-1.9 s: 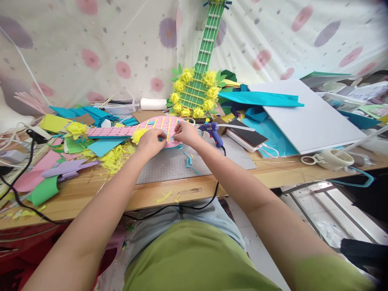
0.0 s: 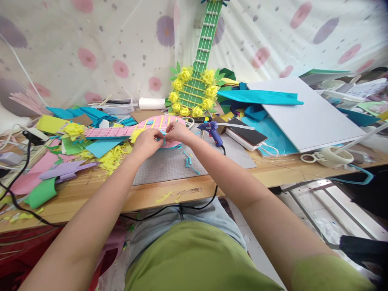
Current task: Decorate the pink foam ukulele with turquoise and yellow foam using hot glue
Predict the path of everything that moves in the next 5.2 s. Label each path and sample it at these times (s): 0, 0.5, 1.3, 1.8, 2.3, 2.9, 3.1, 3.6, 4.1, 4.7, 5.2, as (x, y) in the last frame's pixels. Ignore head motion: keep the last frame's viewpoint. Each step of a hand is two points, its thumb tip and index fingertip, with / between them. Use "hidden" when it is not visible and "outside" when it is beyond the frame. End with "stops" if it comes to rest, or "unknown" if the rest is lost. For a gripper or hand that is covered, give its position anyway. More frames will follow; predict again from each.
left hand: (161, 140)/(163, 138) (131, 137)/(136, 132) (126, 143)/(131, 138) (127, 143)/(132, 138) (127, 143)/(132, 138) (130, 144)/(135, 139) (137, 140)/(143, 135) (176, 134)/(178, 129) (176, 136)/(178, 128) (176, 135)/(176, 125) (177, 135)/(175, 124)
right hand: (165, 139)/(166, 132) (173, 140)/(167, 133) (170, 141)/(164, 133) (170, 140)/(165, 130) (175, 129)/(176, 121) (182, 137)/(188, 134) (182, 134)/(187, 132) (183, 134)/(187, 132) (183, 134)/(188, 133) (182, 135)/(186, 131) (184, 132)/(189, 130)

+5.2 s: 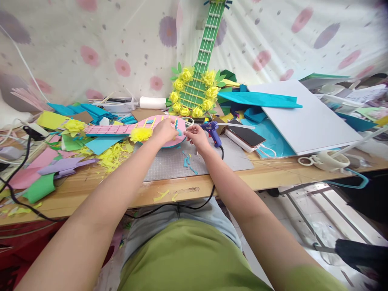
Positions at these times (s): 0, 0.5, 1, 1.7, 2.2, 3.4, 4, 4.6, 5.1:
blue hot glue gun: (211, 129) (211, 129) (211, 129) (210, 127) (204, 124) (187, 138) (187, 138) (191, 137) (211, 127)
small turquoise foam strip: (181, 133) (182, 133) (183, 131) (161, 128) (157, 139) (159, 141) (159, 142) (156, 142) (143, 144)
left hand: (176, 135)/(175, 123) (176, 135)/(177, 127) (183, 128)/(182, 128) (163, 130)/(160, 128) (158, 141)/(156, 137) (159, 144)/(151, 140) (160, 144)/(153, 140) (155, 143)/(147, 141) (143, 141)/(134, 139)
right hand: (184, 132)/(188, 130) (185, 133)/(190, 130) (183, 129)/(188, 127) (205, 132)/(211, 136) (195, 129)/(197, 131) (179, 146)/(185, 146) (180, 146)/(183, 145) (184, 144)/(187, 144) (206, 132)/(210, 130)

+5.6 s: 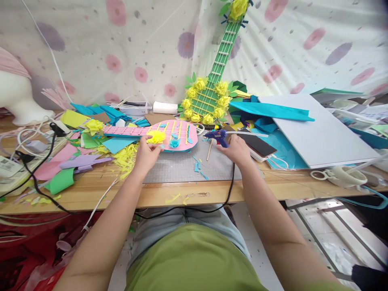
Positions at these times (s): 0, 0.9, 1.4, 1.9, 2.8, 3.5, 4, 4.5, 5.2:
left hand: (161, 147)/(153, 138) (166, 148)/(158, 138) (170, 150)/(156, 132) (170, 148)/(157, 132) (170, 144)/(158, 132) (167, 140)/(159, 130) (167, 140)/(160, 130) (167, 140)/(159, 131) (162, 130)/(156, 120)
right hand: (216, 145)/(226, 141) (173, 143)/(173, 134) (173, 143)/(175, 136) (173, 143)/(175, 136) (172, 141)/(175, 136) (177, 149)/(172, 136) (178, 147)/(172, 136) (178, 147)/(172, 136) (195, 142)/(192, 137)

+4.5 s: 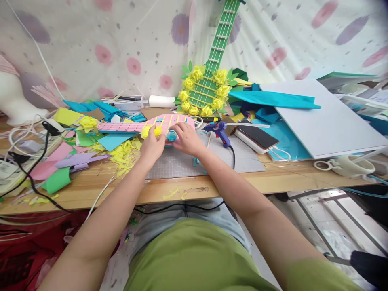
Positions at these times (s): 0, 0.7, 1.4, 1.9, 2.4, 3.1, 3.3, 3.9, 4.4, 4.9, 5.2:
left hand: (163, 135)/(155, 126) (157, 125)/(151, 114) (160, 126)/(154, 116) (189, 139)/(186, 125) (195, 135)/(189, 127) (193, 139)/(184, 129) (193, 139)/(185, 130) (192, 138)/(184, 136) (193, 139)/(188, 135) (193, 140)/(188, 138) (194, 140)/(192, 139)
right hand: (175, 142)/(169, 130) (192, 136)/(189, 131) (191, 136)/(189, 137) (195, 130)/(192, 130) (197, 137)/(192, 134) (195, 134)/(196, 135) (197, 131)/(198, 133) (196, 130)/(194, 128) (195, 132)/(196, 129) (209, 135)/(212, 138) (217, 132)/(224, 133)

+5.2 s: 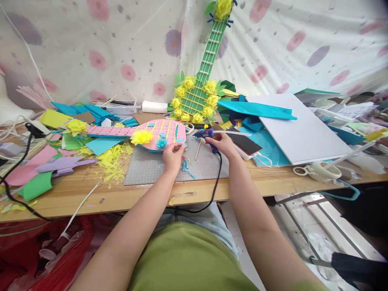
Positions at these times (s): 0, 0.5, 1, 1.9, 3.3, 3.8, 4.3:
small turquoise foam strip: (184, 145) (181, 143) (180, 143) (180, 143) (162, 136) (159, 131) (159, 131)
left hand: (185, 145)/(182, 144) (180, 145)/(181, 145) (179, 144)/(179, 145) (180, 144)/(180, 145) (163, 137)/(158, 134) (159, 134)/(157, 132) (161, 133)/(155, 132)
right hand: (206, 138)/(213, 139) (209, 133)/(206, 142) (202, 143)/(206, 152) (201, 142)/(207, 152) (186, 149)/(193, 149) (160, 132)/(161, 131) (161, 133)/(162, 132)

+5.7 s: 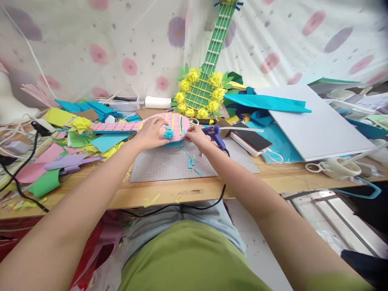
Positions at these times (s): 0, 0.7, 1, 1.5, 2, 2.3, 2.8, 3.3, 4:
left hand: (168, 142)/(169, 126) (168, 136)/(171, 132) (168, 136)/(171, 132) (169, 136)/(171, 132) (171, 141)/(172, 129) (170, 140)/(173, 126) (171, 139)/(174, 124) (170, 140)/(173, 123) (157, 122)/(157, 115)
right hand: (185, 136)/(187, 131) (173, 139)/(176, 138) (168, 137)/(173, 138) (172, 138)/(176, 136) (174, 138)/(176, 135) (173, 137)/(177, 134) (175, 131)/(178, 130) (176, 131)/(179, 130) (190, 133)/(184, 127)

